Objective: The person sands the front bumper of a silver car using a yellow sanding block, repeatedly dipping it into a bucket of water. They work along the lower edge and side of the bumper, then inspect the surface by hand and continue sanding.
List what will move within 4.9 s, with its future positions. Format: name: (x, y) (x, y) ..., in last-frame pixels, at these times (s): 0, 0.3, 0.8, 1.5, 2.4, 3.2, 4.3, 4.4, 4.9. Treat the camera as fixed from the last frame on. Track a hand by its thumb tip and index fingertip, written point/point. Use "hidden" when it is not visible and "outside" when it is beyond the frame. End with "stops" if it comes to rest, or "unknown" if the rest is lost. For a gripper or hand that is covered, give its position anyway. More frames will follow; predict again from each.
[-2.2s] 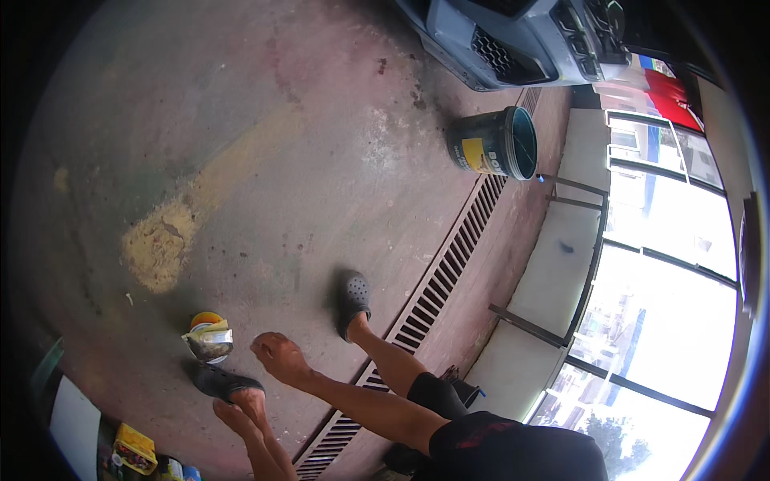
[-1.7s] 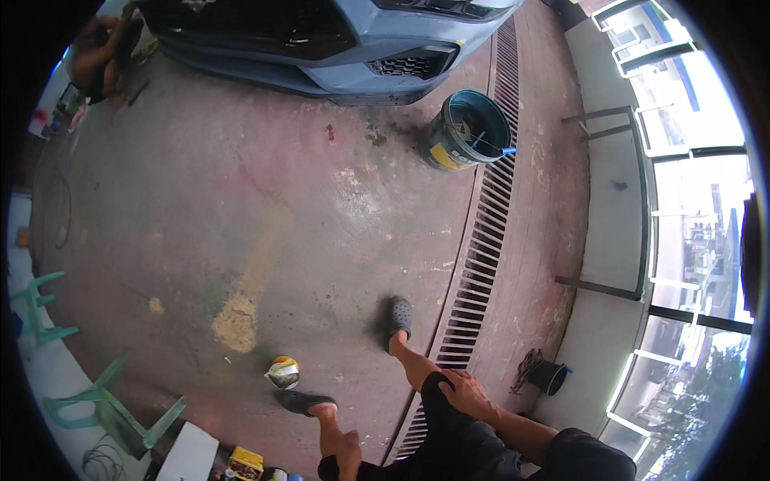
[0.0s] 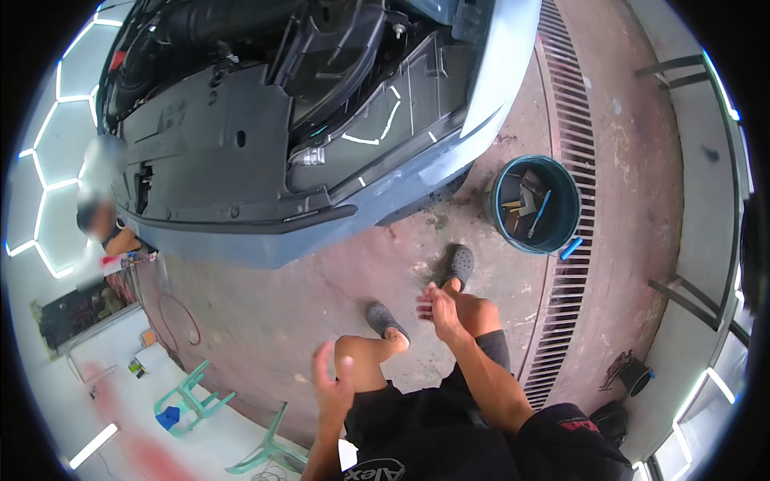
left hand: (355, 363)/(337, 347) (305, 269)/(242, 249) (294, 241)/(260, 216) (285, 231)/(263, 213) (279, 233)/(254, 212) stops
right hand: (433, 283)/(422, 293) (434, 223)/(417, 227) (427, 203)/(407, 189) (416, 200)/(398, 195) (411, 199)/(391, 196) stops

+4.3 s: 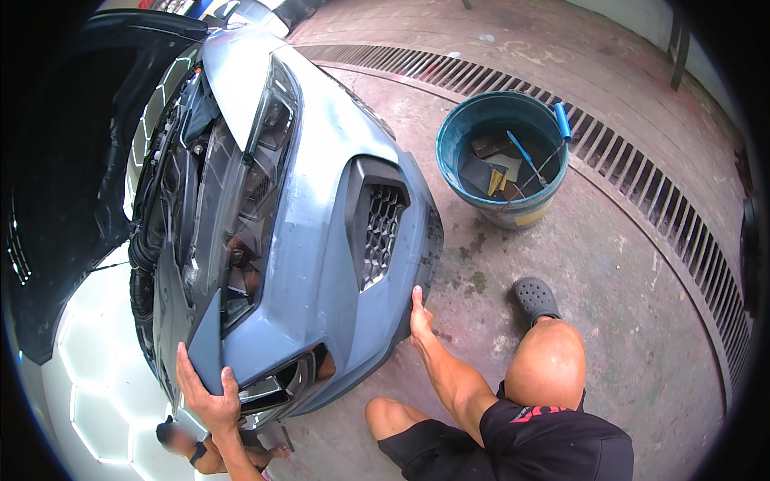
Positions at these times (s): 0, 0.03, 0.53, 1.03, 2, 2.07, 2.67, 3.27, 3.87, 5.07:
left hand: (223, 368)/(180, 345) (223, 368)/(180, 345) (224, 369)/(181, 346) (226, 366)/(182, 343) (225, 367)/(182, 345) (224, 365)/(181, 344) (211, 371)/(180, 344) (229, 367)/(184, 347) (226, 365)/(182, 345) (396, 356)/(391, 333)

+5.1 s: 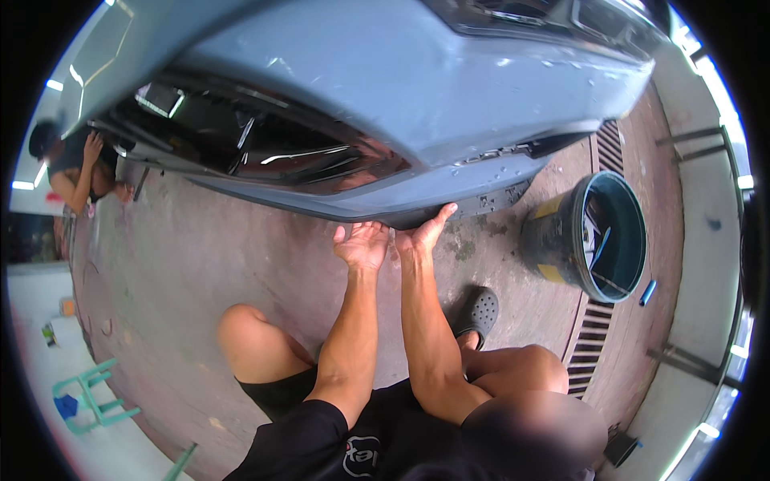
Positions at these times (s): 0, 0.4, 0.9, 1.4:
left hand: (339, 223)/(360, 199) (335, 195)/(351, 182) (336, 191)/(357, 170) (330, 197)/(349, 172)

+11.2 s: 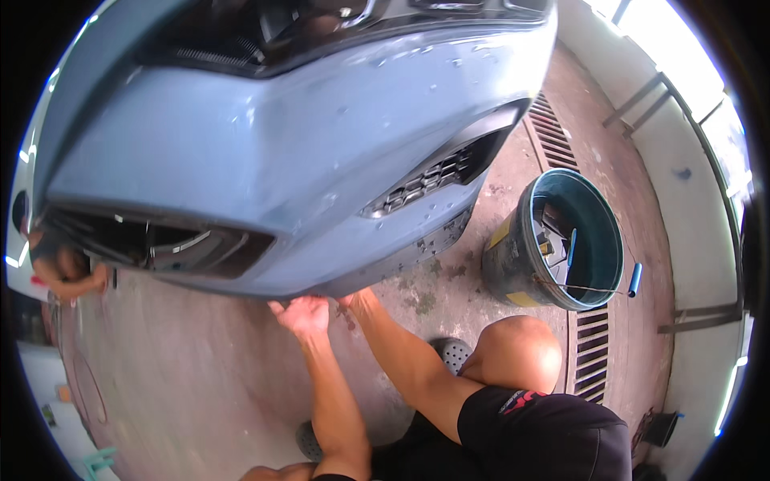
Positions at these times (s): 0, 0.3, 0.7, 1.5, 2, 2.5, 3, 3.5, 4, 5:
left hand: (265, 300)/(290, 275) (259, 306)/(288, 270) (258, 305)/(284, 257) (267, 271)/(280, 245) (283, 271)/(301, 246) (293, 285)/(314, 255) (285, 290)/(315, 258) (274, 295)/(293, 256) (262, 294)/(286, 250) (252, 306)/(277, 286)

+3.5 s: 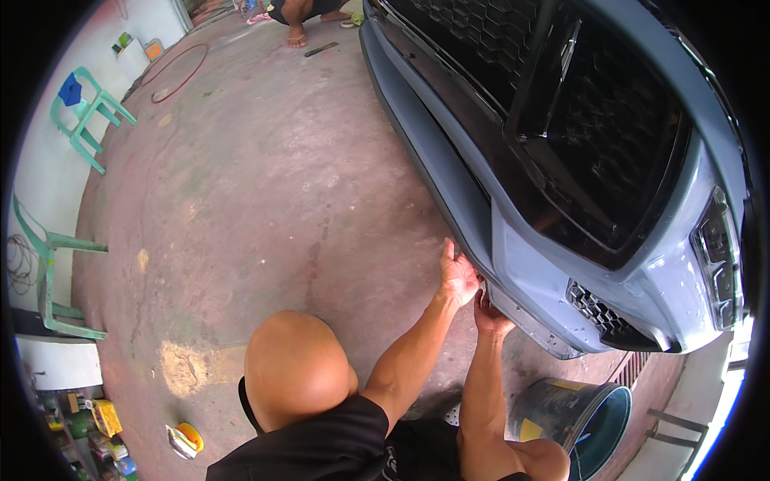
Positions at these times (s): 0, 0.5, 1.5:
left hand: (443, 237)/(483, 238) (441, 227)/(483, 229) (430, 223)/(449, 235)
right hand: (524, 300)/(507, 285) (524, 300)/(507, 286) (435, 267)/(432, 264)

